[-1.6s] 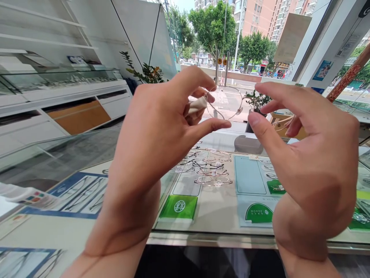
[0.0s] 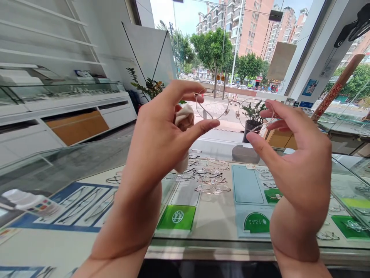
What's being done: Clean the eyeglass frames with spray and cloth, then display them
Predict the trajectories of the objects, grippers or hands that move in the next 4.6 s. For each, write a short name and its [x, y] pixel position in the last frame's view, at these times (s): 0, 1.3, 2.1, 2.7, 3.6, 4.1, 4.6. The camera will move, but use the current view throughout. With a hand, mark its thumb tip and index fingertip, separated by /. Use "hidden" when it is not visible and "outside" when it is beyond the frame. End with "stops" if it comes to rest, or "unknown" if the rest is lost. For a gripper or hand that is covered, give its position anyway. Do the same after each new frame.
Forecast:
thin rose-gold eyeglasses: [234, 107] [232, 101] [227, 100] [226, 96] [225, 98] [222, 101] [219, 105]
cream cleaning cloth: [184, 118] [174, 117] [172, 118] [170, 115] [177, 117] [185, 118] [192, 120]
left hand: [217, 119]/[210, 89] [220, 121]/[206, 86] [224, 121]/[200, 88] [223, 118]/[199, 81] [229, 115]/[200, 85] unknown
right hand: [256, 131]/[257, 98] [250, 128]/[263, 104] [235, 127]/[245, 99] [237, 128]/[249, 96] [230, 127]/[246, 94] [211, 131]/[219, 121] [243, 117]/[247, 125]

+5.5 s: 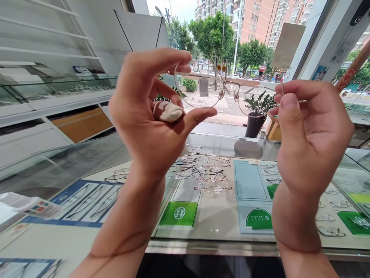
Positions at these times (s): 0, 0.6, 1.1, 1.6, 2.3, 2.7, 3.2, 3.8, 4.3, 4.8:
thin rose-gold eyeglasses: hidden hidden hidden hidden hidden [143, 150] [146, 163] stops
cream cleaning cloth: [170, 112] [154, 118] [166, 117] [190, 160] [202, 187] [178, 225] [172, 230] stops
left hand: [223, 117]/[195, 55] [221, 118]/[183, 44] [223, 121]/[196, 57] [226, 106]/[230, 104] [234, 131]/[246, 140] [208, 208]/[210, 211] [203, 216]/[202, 218] [202, 210]/[201, 211] [202, 208]/[200, 209] [204, 207]/[200, 207]
right hand: [299, 97]/[272, 88] [300, 98]/[275, 91] [306, 100]/[281, 85] [253, 115]/[245, 101] [248, 114]/[253, 106] [167, 145]/[170, 146] [153, 158]/[158, 160] [161, 162]/[160, 165] [160, 162]/[156, 163] [146, 153]/[155, 155]

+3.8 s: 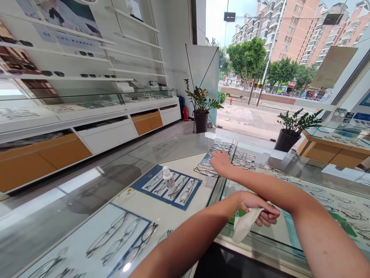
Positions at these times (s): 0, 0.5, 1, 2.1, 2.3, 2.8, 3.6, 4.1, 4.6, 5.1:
cream cleaning cloth: [246, 223] [246, 223] [246, 223] [244, 219] [245, 214] [241, 217] [243, 222] [244, 220] [246, 220] [247, 219]
round wire-rim eyeglasses: hidden hidden hidden [252, 159] [267, 176] [261, 191] [283, 179] [278, 184] [266, 192] [271, 190]
left hand: [281, 214]/[267, 216] [279, 212]/[266, 214] [279, 212]/[265, 212] [273, 202]/[262, 204] [267, 191]/[262, 195] [262, 192]/[259, 199] [265, 198]/[258, 202] [266, 195]/[263, 201] [267, 196]/[261, 201] [266, 197]/[259, 200]
right hand: [218, 164]/[215, 166] [216, 163]/[212, 164] [208, 154]/[212, 157] [252, 158]/[253, 158] [270, 176]/[269, 175] [267, 191]/[261, 189] [285, 173]/[282, 174] [283, 179]/[281, 180] [270, 190]/[265, 190] [276, 187]/[270, 187]

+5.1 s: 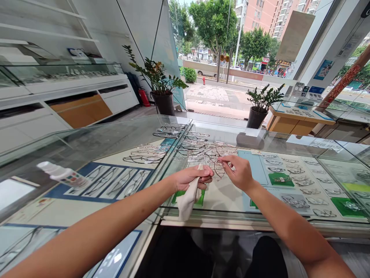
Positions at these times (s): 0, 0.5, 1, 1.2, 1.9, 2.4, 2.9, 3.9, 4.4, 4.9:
cream cleaning cloth: [188, 198] [192, 193] [192, 193] [193, 194] [194, 194] [193, 194] [191, 198] [201, 196] stops
small white spray bottle: [65, 175] [65, 175] [65, 175] [65, 175] [65, 175] [65, 175] [65, 175] [76, 168] [80, 165] [151, 195]
round wire-rim eyeglasses: [219, 164] [228, 152] [228, 154] [228, 155] [227, 158] [214, 173] [229, 157] [245, 143] [247, 146] [252, 198]
left hand: [210, 172]/[208, 176] [214, 165]/[209, 169] [215, 166]/[213, 170] [214, 167]/[212, 171] [215, 168]/[213, 171] [214, 169]/[208, 172] [219, 172]/[206, 180] [95, 152]/[13, 134] [102, 162]/[90, 165] [147, 161]/[159, 191]
right hand: [223, 160]/[218, 162] [231, 149]/[234, 150] [231, 151]/[229, 154] [231, 152]/[228, 157] [230, 151]/[230, 159] [218, 176]/[217, 178] [235, 153]/[233, 159] [251, 140]/[249, 146] [255, 138]/[254, 144] [265, 187]/[259, 190]

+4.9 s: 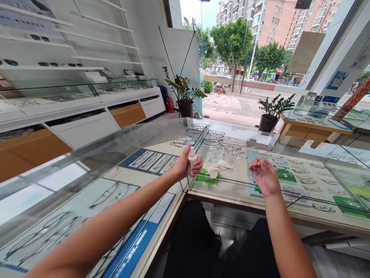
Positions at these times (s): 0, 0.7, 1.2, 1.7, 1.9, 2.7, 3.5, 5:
cream cleaning cloth: [218, 168] [218, 168] [218, 168] [218, 168] [218, 168] [218, 168] [221, 168] [228, 195]
small white spray bottle: [192, 161] [213, 183] [218, 194] [168, 144] [157, 144] [154, 147] stops
round wire-rim eyeglasses: [253, 170] [226, 197] [233, 193] [257, 169] [260, 166] [257, 168] [260, 169] [242, 188]
left hand: [190, 141]/[193, 163] [226, 180]/[214, 187] [229, 197]/[216, 195] [174, 143]/[171, 141] [164, 144]/[159, 141] [204, 158]/[205, 153] [227, 173]/[221, 173] [236, 183]/[231, 181]
right hand: [262, 161]/[259, 167] [226, 195]/[224, 199] [235, 186]/[232, 189] [260, 164]/[259, 166] [265, 161]/[263, 163] [260, 164]/[260, 166] [262, 164]/[261, 168] [242, 189]/[239, 192]

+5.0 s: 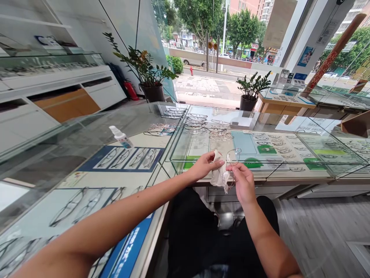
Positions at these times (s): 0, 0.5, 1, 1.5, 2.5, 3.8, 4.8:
cream cleaning cloth: [220, 173] [223, 169] [224, 168] [217, 167] [226, 167] [220, 175] [221, 173]
left hand: [226, 162]/[221, 161] [223, 156]/[221, 160] [223, 157]/[225, 162] [217, 162]/[219, 163] [226, 163]/[227, 168] [227, 163]/[222, 159] [228, 168]/[222, 164]

